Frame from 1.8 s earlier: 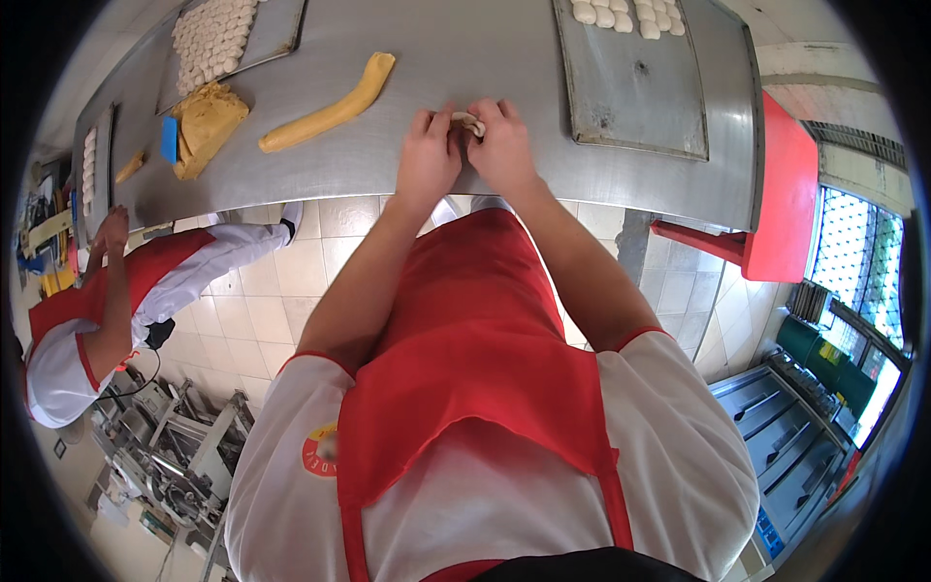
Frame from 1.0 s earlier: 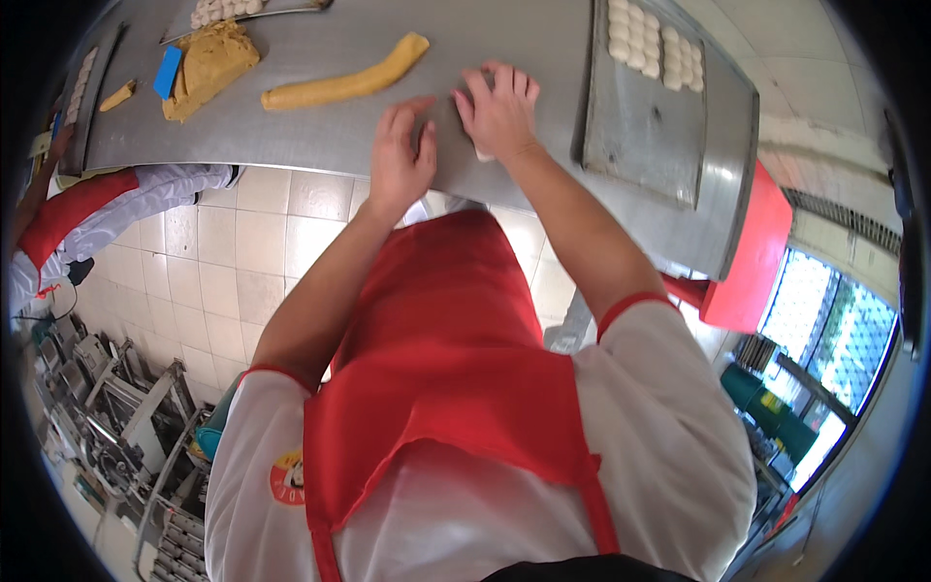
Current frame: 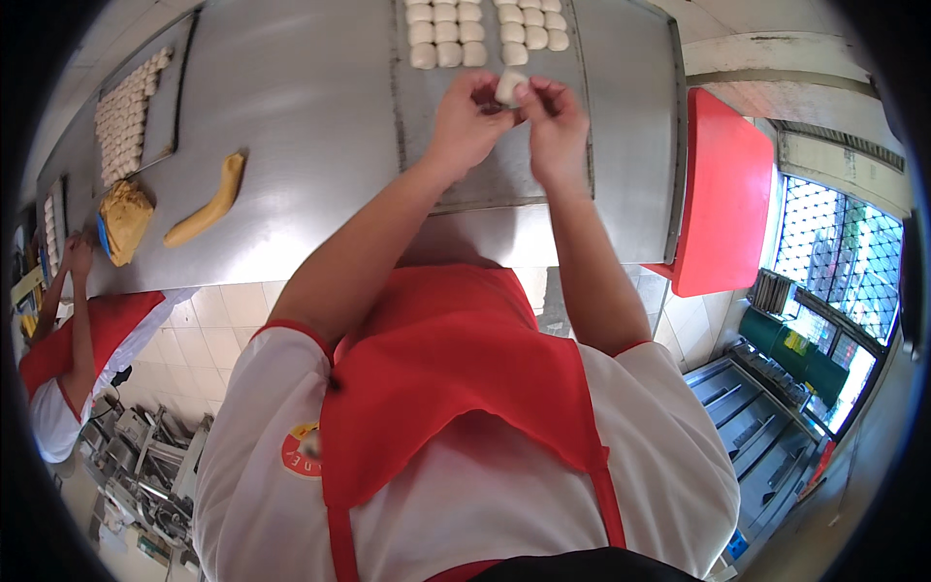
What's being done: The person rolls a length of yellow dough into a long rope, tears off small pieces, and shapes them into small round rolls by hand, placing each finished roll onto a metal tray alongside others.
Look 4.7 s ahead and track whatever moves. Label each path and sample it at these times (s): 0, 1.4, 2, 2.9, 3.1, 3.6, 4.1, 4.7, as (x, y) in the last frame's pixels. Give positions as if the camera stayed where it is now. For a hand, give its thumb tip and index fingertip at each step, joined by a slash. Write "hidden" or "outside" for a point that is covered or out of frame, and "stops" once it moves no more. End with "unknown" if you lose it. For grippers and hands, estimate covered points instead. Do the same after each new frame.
small white dough roll: (511, 89) (541, 63) stops
small white dough roll: hidden hidden hidden (354, 199) (343, 203) (338, 207) (325, 210) (335, 210)
small yellow dough piece: hidden (253, 163) (200, 155) (262, 185) (278, 194) (335, 201) (323, 216) hidden
left hand: (507, 108)/(497, 83) (255, 176)/(242, 162) (203, 159)/(203, 142) (244, 172)/(257, 186) (274, 170)/(289, 179) (325, 198)/(331, 174) (322, 231)/(317, 199) (337, 210)/(339, 193)
right hand: (515, 90)/(528, 84) (248, 167)/(257, 154) (189, 133)/(199, 120) (358, 192)/(377, 181) (351, 167)/(343, 144) (339, 209)/(341, 192) (327, 224)/(326, 210) (351, 217)/(341, 197)

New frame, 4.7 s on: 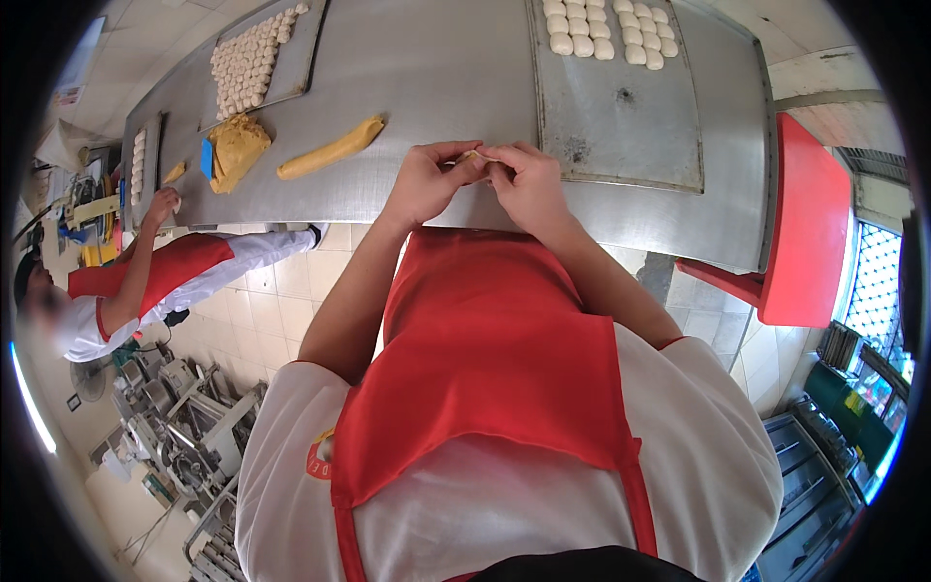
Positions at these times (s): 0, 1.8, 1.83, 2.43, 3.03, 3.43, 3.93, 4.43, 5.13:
small white dough roll: (473, 159) hidden hidden (465, 172) (671, 73) (666, 65) stops
small yellow dough piece: hidden hidden hidden hidden hidden hidden hidden (395, 123) (292, 136)
left hand: (476, 158)/(476, 147) (410, 159)/(412, 145) (412, 162)/(414, 148) (464, 184)/(467, 162) (654, 102)/(659, 67) (652, 112)/(660, 68) (390, 133)/(368, 104) (384, 142)/(375, 123) (294, 138)/(297, 125)
right hand: (489, 166)/(481, 146) (442, 134)/(446, 116) (444, 133)/(452, 115) (482, 180)/(479, 160) (673, 74)/(678, 79) (664, 66)/(673, 67) (607, 61)/(620, 39) (379, 133)/(389, 123) (300, 36)/(298, 26)

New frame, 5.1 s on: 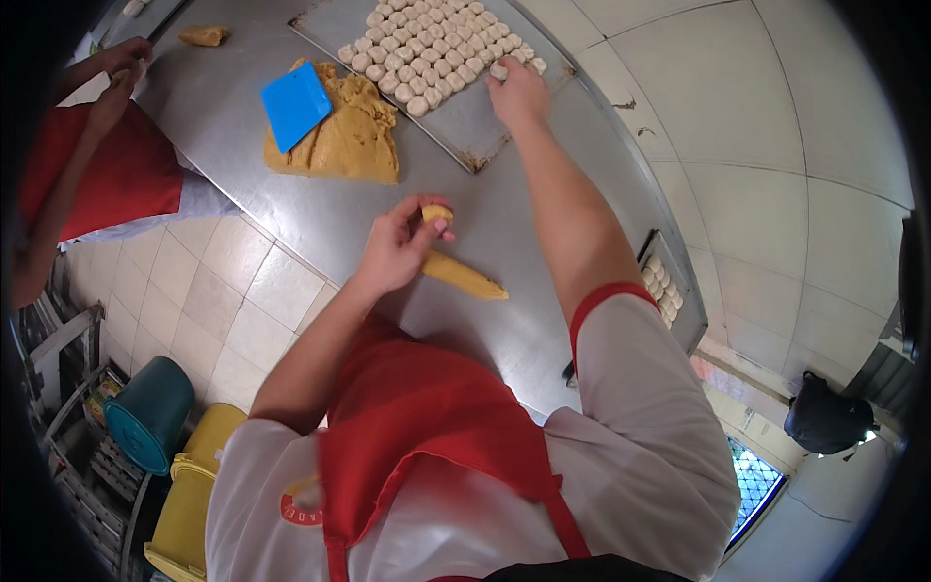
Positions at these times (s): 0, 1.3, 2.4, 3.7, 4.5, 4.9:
small white dough roll: (499, 70) (523, 323) (546, 350) (525, 341) (525, 347) (617, 318)
small yellow dough piece: (436, 214) (522, 316) hidden hidden hidden hidden
left hand: (443, 225)/(448, 206) (517, 318)/(532, 295) (544, 344)/(540, 329) (516, 332)/(533, 297) (513, 350)/(524, 331) (606, 329)/(608, 305)
right hand: (497, 75)/(505, 62) (526, 329)/(530, 321) (545, 353)/(552, 338) (535, 339)/(541, 321) (518, 355)/(530, 339) (621, 319)/(623, 314)

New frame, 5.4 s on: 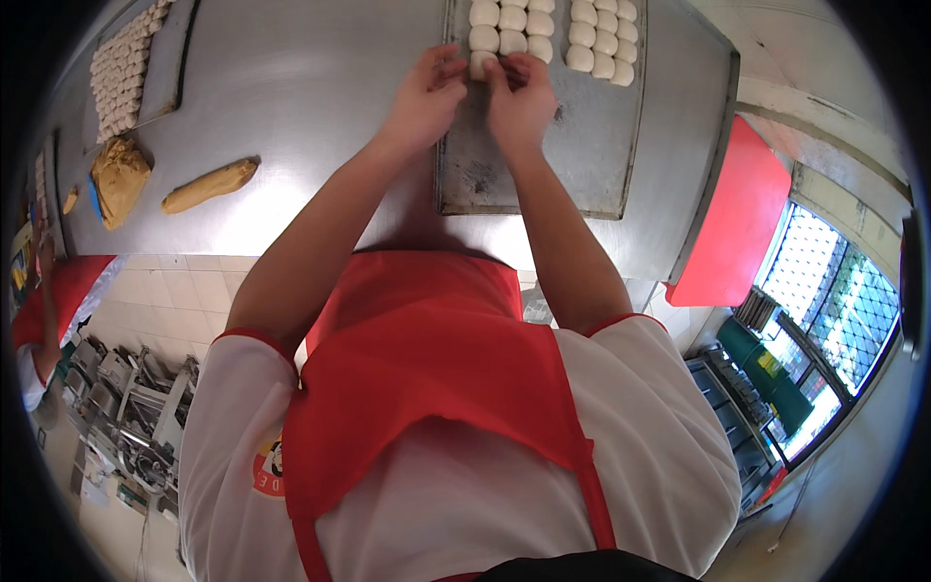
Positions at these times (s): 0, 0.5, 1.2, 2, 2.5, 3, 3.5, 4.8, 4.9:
small white dough roll: hidden hidden hidden (329, 166) (271, 197) (312, 214) (303, 232) (281, 201) (286, 197)
small yellow dough piece: hidden hidden (243, 130) (216, 188) (316, 162) (342, 174) (326, 188) hidden hidden
left hand: (461, 85)/(455, 52) (259, 172)/(248, 152) (227, 160)/(210, 127) (214, 177)/(227, 179) (298, 140)/(328, 136) (336, 185)/(347, 152) (324, 210)/(328, 176) (327, 213)/(322, 172) (336, 214)/(329, 173)
right hand: (489, 64)/(510, 55) (329, 138)/(335, 105) (232, 132)/(246, 119) (381, 152)/(411, 159) (331, 147)/(338, 129) (346, 179)/(364, 155) (330, 198)/(332, 179) (335, 189)/(336, 159) (340, 195)/(336, 167)

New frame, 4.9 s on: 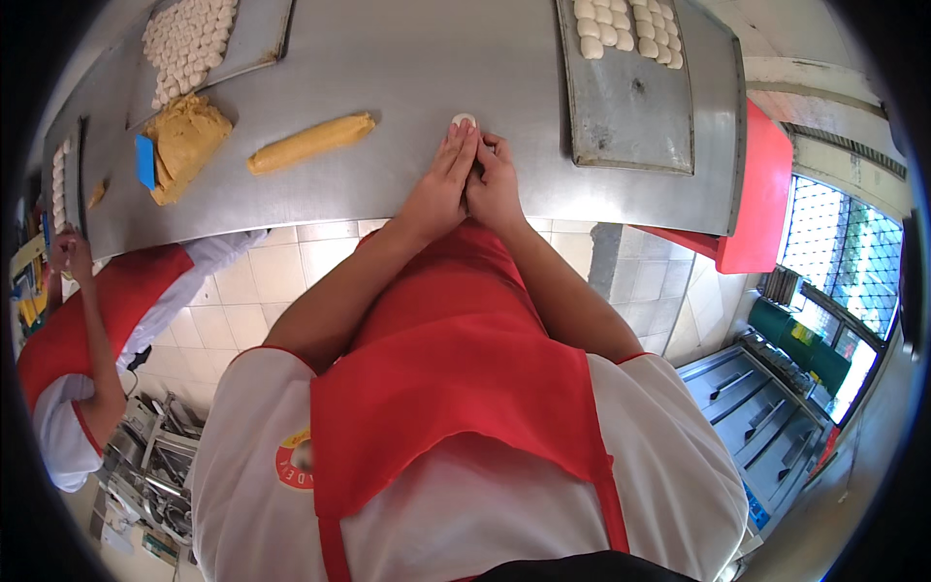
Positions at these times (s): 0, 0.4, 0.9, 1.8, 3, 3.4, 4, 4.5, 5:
small white dough roll: (464, 124) (464, 150) (466, 137) (598, 56) (611, 54) stops
small white dough roll: hidden hidden hidden hidden hidden hidden (341, 53) (473, 141) (479, 143)
small yellow dough piece: hidden hidden hidden hidden (373, 111) (393, 75) (280, 147) (405, 149) (473, 136)
left hand: (467, 176)/(475, 126) (411, 122)/(412, 100) (455, 142)/(456, 115) (583, 65)/(593, 55) (357, 135)/(351, 110) (355, 120)/(341, 90) (278, 133)/(296, 125) (389, 116)/(420, 129) (467, 140)/(471, 109)
right hand: (468, 159)/(464, 132) (439, 92)/(438, 66) (470, 148)/(475, 125) (600, 53)/(606, 52) (354, 123)/(365, 102) (369, 83)/(383, 77) (342, 50)/(349, 46) (466, 95)/(465, 73) (484, 144)/(488, 127)

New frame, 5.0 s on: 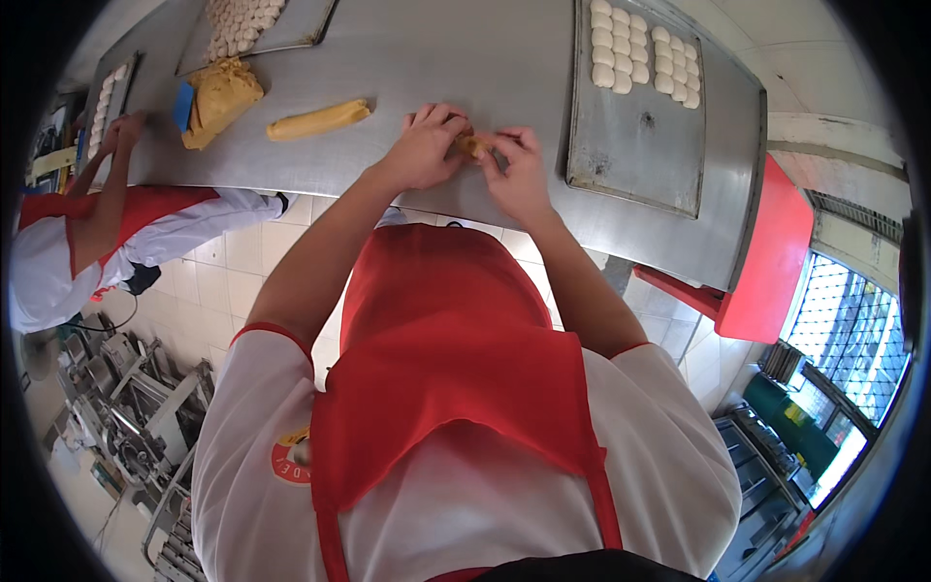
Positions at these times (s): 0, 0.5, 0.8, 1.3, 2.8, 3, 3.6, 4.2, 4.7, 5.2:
long yellow dough rope: (319, 121) (319, 121) (319, 121) (319, 121) (319, 121) (319, 121) (319, 121) (314, 121) (312, 128) (299, 127)
small white dough roll: (474, 151) (455, 146) (463, 147) (458, 143) (473, 142) (484, 141) (626, 96) (636, 90) (636, 90) hidden
small yellow dough piece: hidden hidden hidden hidden hidden hidden hidden hidden (384, 99) (268, 112)
left hand: (465, 147)/(473, 118) (451, 163)/(459, 145) (460, 147)/(467, 133) (461, 154)/(474, 134) (462, 144)/(471, 120) (482, 156)/(492, 133) (609, 123)/(619, 98) (354, 132)/(344, 105) (364, 127)/(363, 109) (273, 110)/(274, 102)
right hand: (479, 153)/(486, 137) (456, 154)/(463, 141) (470, 159)/(477, 134) (474, 144)/(475, 132) (473, 152)/(483, 130) (479, 155)/(497, 129) (630, 95)/(633, 97) (552, 82)/(557, 65) (373, 105)/(383, 97) (265, 38)/(264, 30)

